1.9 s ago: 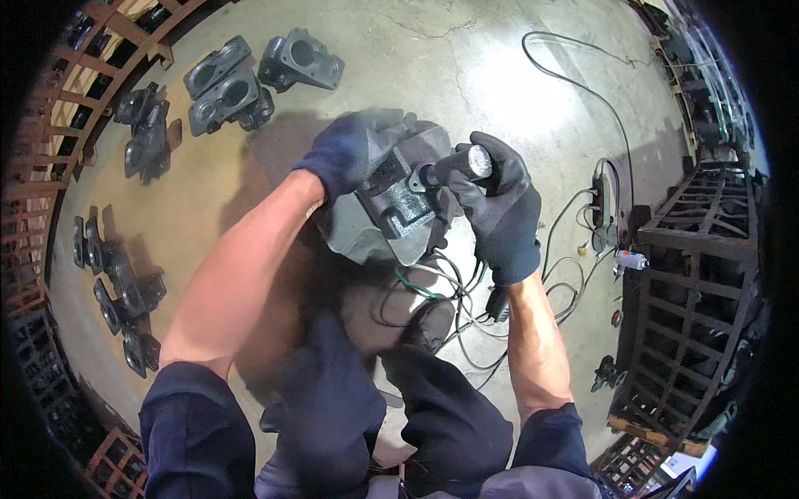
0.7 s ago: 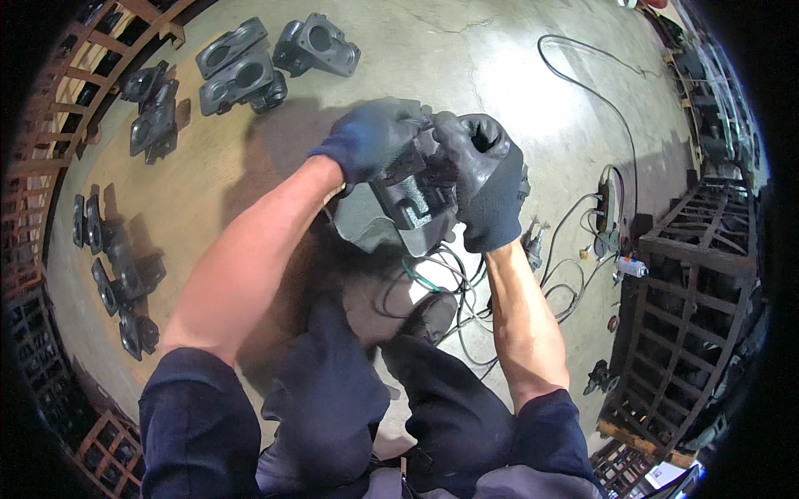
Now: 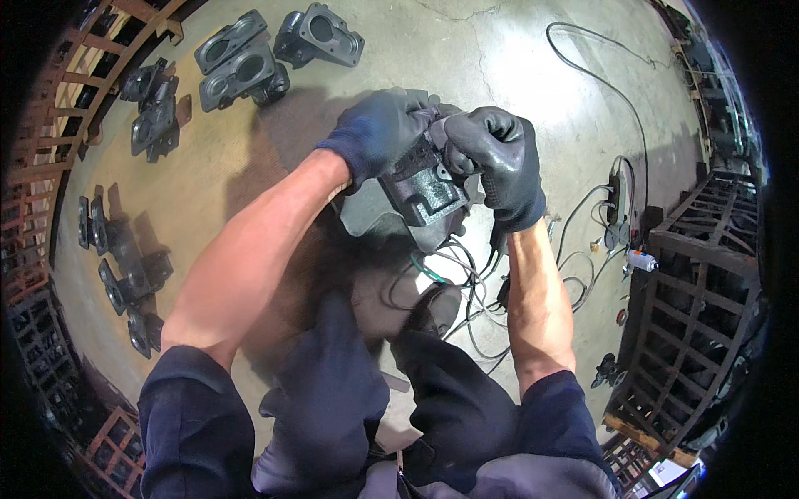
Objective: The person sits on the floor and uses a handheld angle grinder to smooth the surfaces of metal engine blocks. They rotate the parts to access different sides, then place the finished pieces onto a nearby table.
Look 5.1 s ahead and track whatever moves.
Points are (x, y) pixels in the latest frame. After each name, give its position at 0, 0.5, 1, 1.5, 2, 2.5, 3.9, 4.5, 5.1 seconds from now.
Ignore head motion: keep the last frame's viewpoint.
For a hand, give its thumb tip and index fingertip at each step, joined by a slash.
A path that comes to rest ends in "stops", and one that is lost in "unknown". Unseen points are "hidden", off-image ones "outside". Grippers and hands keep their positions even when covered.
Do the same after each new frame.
dark cast metal housing with flanges: (422, 177) (418, 178) (419, 175) (420, 177) (423, 174) (418, 175) (415, 183) (437, 182) (428, 155)
cylindrical metal plug gauge: (457, 155) (465, 151) (474, 148) (483, 144) hidden hidden hidden hidden (473, 226)
left hand: (428, 116)/(431, 112) (421, 119)/(422, 116) (424, 120)/(422, 118) (424, 125)/(421, 117) (427, 122)/(423, 117) (427, 123)/(419, 126) (409, 142)/(425, 120) (428, 150)/(437, 143) (452, 177)/(428, 165)
right hand: (452, 127)/(454, 140) (452, 116)/(452, 131) (446, 140)/(469, 162) (458, 128)/(465, 138) (448, 137)/(469, 158) (443, 165)/(465, 171) (450, 158)/(458, 163) (506, 192)/(500, 203) (483, 217)/(482, 216)

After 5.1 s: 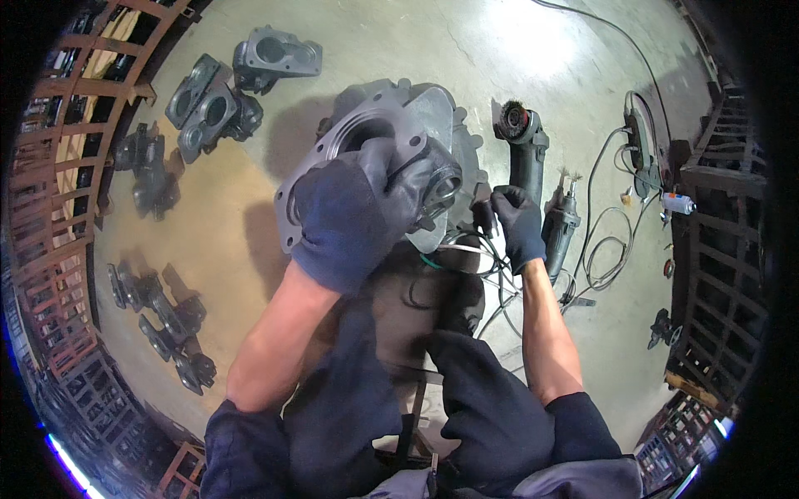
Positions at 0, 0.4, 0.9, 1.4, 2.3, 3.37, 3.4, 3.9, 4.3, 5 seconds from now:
dark cast metal housing with flanges: (387, 152) (402, 139) (412, 182) (414, 172) (435, 168) (423, 132) (421, 132) (407, 148) (419, 145) (406, 149)
left hand: (419, 169)/(391, 163) (431, 162)/(412, 143) (454, 128)/(439, 116) (449, 115)/(442, 101) (461, 128)/(458, 115) (356, 141)/(375, 103) (354, 138)/(375, 104) (347, 127)/(355, 115) (380, 118)/(377, 95) (359, 113)/(357, 84)
right hand: (493, 195)/(492, 194) (469, 207)/(461, 200) (460, 207)/(449, 199) (453, 202)/(440, 197) (482, 146)/(479, 126) (456, 125)/(462, 115) (456, 126)/(461, 117) (446, 139)/(449, 140) (495, 157)/(489, 160) (513, 189)/(529, 193)

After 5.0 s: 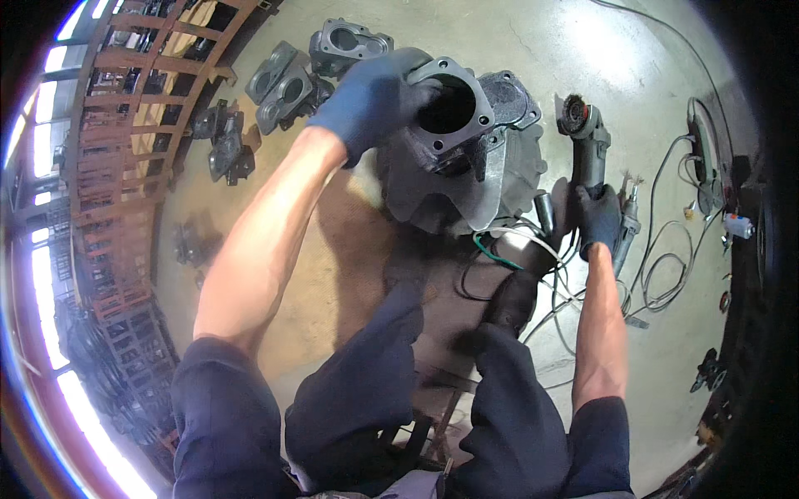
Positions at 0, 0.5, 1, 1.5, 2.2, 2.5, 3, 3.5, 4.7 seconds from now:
dark cast metal housing with flanges: (462, 120) (464, 117) (464, 117) (464, 117) (464, 117) (464, 117) (464, 117) (481, 115) (479, 123)
straight die grinder with wire brush: (627, 231) (627, 231) (627, 237) (576, 271) (521, 268) (517, 264) (507, 274) (498, 272) (494, 255)
left hand: (420, 85)/(419, 61) (488, 289)/(496, 276) (580, 312)/(579, 300) (597, 353)/(598, 318) (566, 350)/(554, 289) (563, 344)/(555, 291) (491, 267)/(477, 259) (464, 54)/(441, 69) (463, 61)/(442, 77)
right hand: (579, 189)/(595, 195) (583, 197)/(597, 205) (612, 242)/(614, 253) (570, 311)/(579, 272) (536, 261)/(518, 256) (529, 261)/(514, 257) (519, 263)/(501, 252) (490, 298)/(486, 266) (474, 268)/(490, 228)

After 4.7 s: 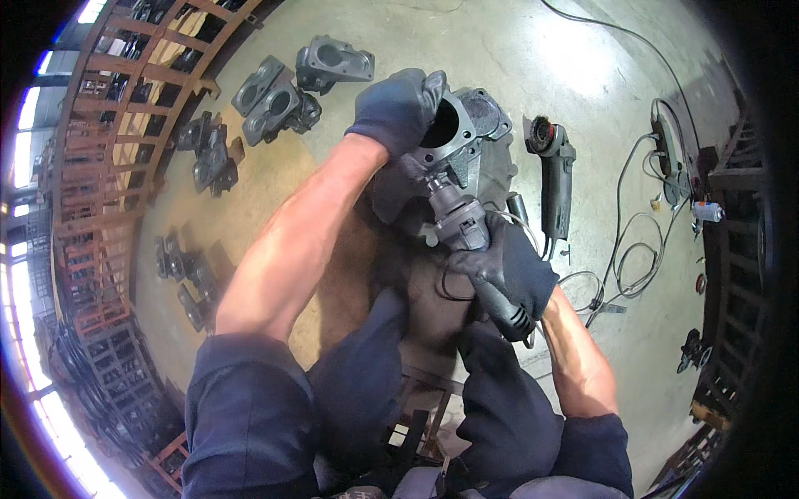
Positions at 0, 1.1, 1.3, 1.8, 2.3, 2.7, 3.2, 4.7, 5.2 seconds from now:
dark cast metal housing with flanges: (452, 132) (459, 128) (443, 130) (444, 144) (444, 144) (444, 144) (444, 144) (454, 142) (452, 154)
straight die grinder with wire brush: (472, 247) (482, 261) (473, 257) (473, 255) (485, 261) (491, 253) (499, 256) (506, 271) (505, 285)
left hand: (439, 77)/(418, 91) (439, 74)/(422, 77) (416, 78)/(401, 72) (513, 330)/(514, 322) (532, 321)/(531, 321) (545, 314)/(545, 309) (551, 309)/(549, 302) (440, 114)/(428, 94) (421, 199)/(415, 161)
right hand: (455, 260)/(466, 225) (473, 260)/(469, 244) (480, 242)/(464, 245) (489, 231)/(468, 243) (498, 252)/(478, 249) (505, 236)/(489, 250) (513, 236)/(494, 249) (500, 290)/(498, 258) (510, 310)/(508, 287)

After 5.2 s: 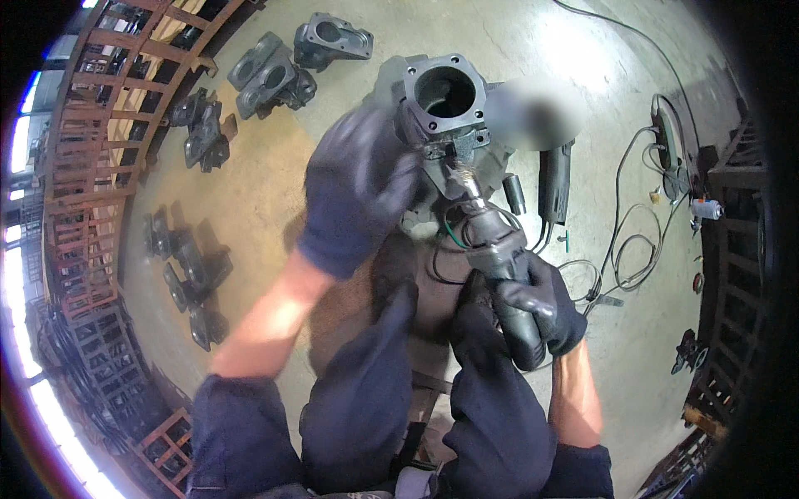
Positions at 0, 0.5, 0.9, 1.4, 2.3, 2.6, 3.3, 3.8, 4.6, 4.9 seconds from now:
dark cast metal housing with flanges: (447, 112) (456, 94) (452, 92) (417, 106) (407, 118) stops
straight die grinder with wire brush: (502, 262) (562, 276) (561, 263) (553, 265) (436, 278) (380, 238) (356, 210) (367, 196) (367, 209) (365, 201)
left hand: (414, 160)/(408, 118) (455, 76)/(447, 43) (432, 94)/(423, 69) (379, 110)/(376, 113) (501, 376)/(457, 344) (383, 319)/(381, 328) (357, 250)/(353, 258) (355, 258)/(353, 262) (358, 267)/(347, 269) (360, 251)/(339, 283)
right hand: (507, 288)/(505, 266) (569, 280)/(553, 272) (566, 268)/(551, 260) (560, 271)/(546, 265) (484, 245)/(435, 255) (425, 211)/(372, 222) (408, 187)/(368, 193) (420, 180)/(371, 182) (418, 192)/(371, 200) (413, 189)/(364, 194)

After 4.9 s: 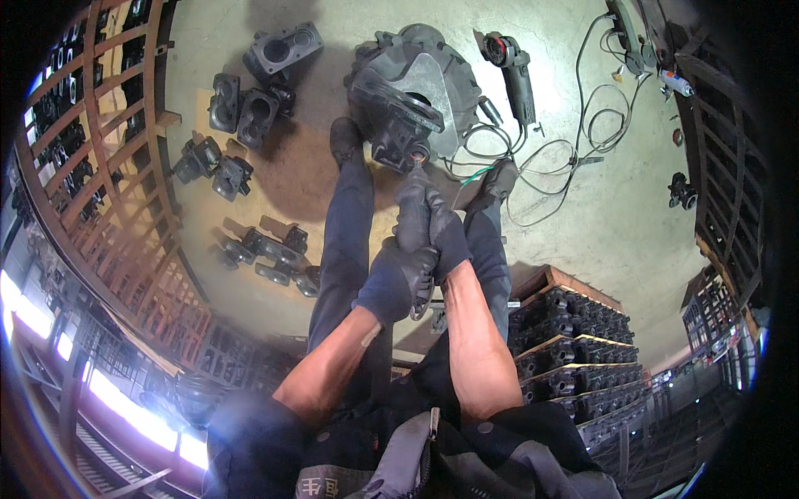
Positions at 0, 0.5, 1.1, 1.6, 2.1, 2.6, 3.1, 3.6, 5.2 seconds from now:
dark cast metal housing with flanges: (402, 127) (402, 127) (402, 127) (402, 127) (402, 127) (402, 127) (399, 125) (408, 104) (430, 124)
cylindrical metal plug gauge: (491, 111) (491, 111) (491, 111) (491, 111) (491, 111) (491, 111) (491, 111) (491, 111) (482, 158)
straight die grinder with wire brush: (413, 215) (412, 216) (411, 216) (410, 217) (423, 235) (566, 172) (560, 122) (543, 126) (500, 188)
left hand: (430, 253)/(424, 261) (429, 252)/(425, 262) (426, 253)/(420, 260) (425, 255)/(418, 261) (447, 276)/(437, 266) (562, 233)/(549, 210) (382, 153)/(371, 134) (382, 120)/(376, 115) (406, 140)/(404, 135)
right hand: (431, 189)/(405, 200) (431, 188)/(405, 196) (432, 189)/(408, 203) (429, 189)/(404, 199) (443, 217)/(421, 217) (574, 165)/(554, 159) (558, 106)/(559, 101) (552, 113)/(566, 109) (493, 154)/(502, 126)

